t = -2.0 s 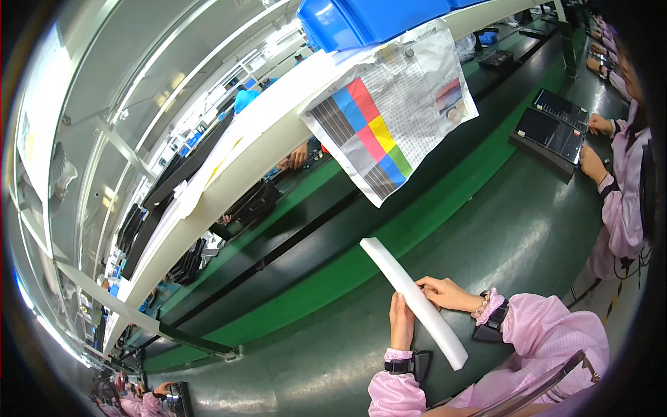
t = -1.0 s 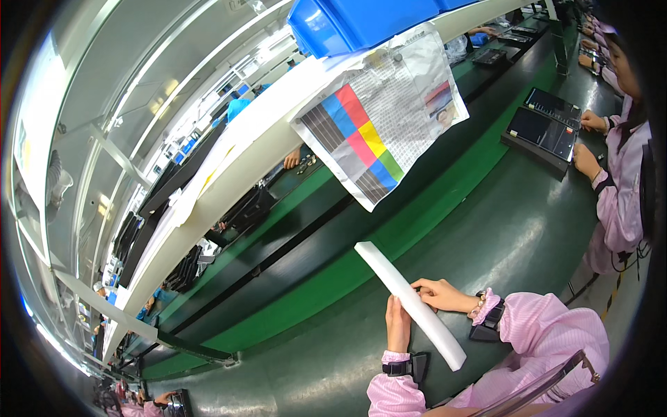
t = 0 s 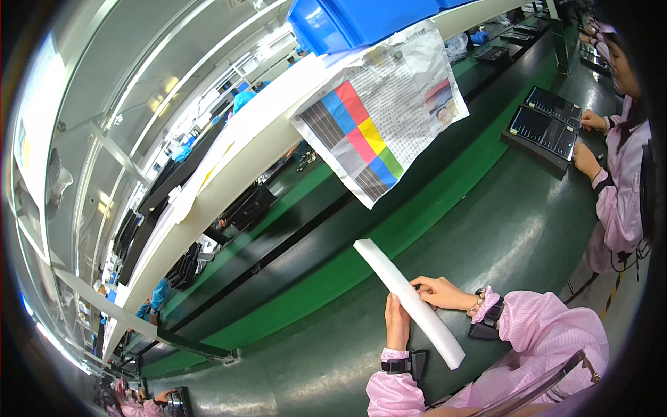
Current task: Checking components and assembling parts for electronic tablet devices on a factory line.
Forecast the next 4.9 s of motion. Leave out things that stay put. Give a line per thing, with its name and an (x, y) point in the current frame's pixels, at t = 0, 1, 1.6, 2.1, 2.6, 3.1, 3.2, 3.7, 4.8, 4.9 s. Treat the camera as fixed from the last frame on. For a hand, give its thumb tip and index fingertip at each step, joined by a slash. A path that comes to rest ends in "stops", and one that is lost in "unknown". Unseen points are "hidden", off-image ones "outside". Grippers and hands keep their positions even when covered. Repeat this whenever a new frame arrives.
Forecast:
white foam strip: (412, 301) (409, 304) (410, 304) (412, 304) (397, 314) (356, 361) stops
black tablet: (542, 131) (542, 131) (542, 131) (542, 131) (542, 131) (542, 131) (542, 131) (435, 280) (417, 336) (417, 336)
black tablet: (553, 106) (553, 106) (553, 106) (553, 106) (553, 106) (496, 175) (493, 176) (498, 229) (482, 282) (482, 282)
black foam tray: (546, 120) (546, 120) (546, 120) (546, 120) (546, 120) (475, 200) (472, 201) (464, 256) (443, 313) (443, 313)
left hand: (394, 299)/(405, 291) (387, 298)/(399, 292) (391, 300)/(406, 293) (394, 299)/(409, 291) (380, 309)/(382, 303) (426, 314)/(403, 293) (440, 305)/(419, 282) (419, 344)/(404, 328) (395, 356)/(366, 339) (395, 356)/(366, 339)
right hand: (422, 298)/(412, 289) (415, 301)/(404, 292) (421, 299)/(412, 290) (424, 299)/(413, 290) (443, 280)/(426, 274) (507, 149)/(512, 156) (504, 150)/(510, 159) (504, 208)/(507, 211) (483, 294)/(478, 265) (485, 293)/(480, 265)

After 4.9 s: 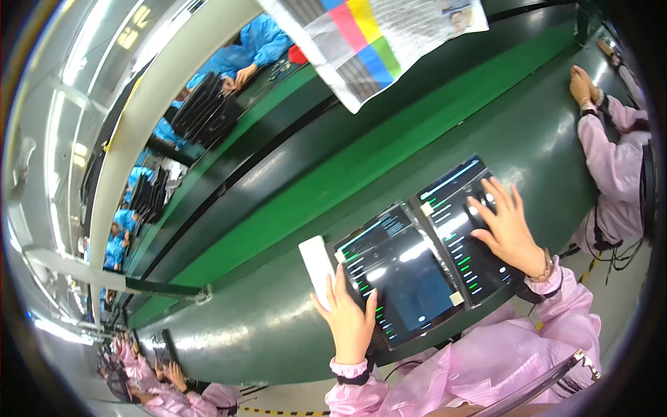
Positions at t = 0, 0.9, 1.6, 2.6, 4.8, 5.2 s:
black tablet: (398, 275) (398, 275) (381, 286) (400, 289) (379, 89) (379, 93)
left hand: (373, 297)/(341, 275) (381, 325)/(347, 300) (325, 334)/(331, 313) (342, 332)/(359, 318) (381, 191)/(374, 178) (379, 194)/(378, 190)
right hand: (478, 237)/(476, 202) (450, 289)/(441, 256) (434, 299)/(424, 270) (460, 231)/(452, 176) (459, 51)/(426, 60) (460, 52)/(428, 63)

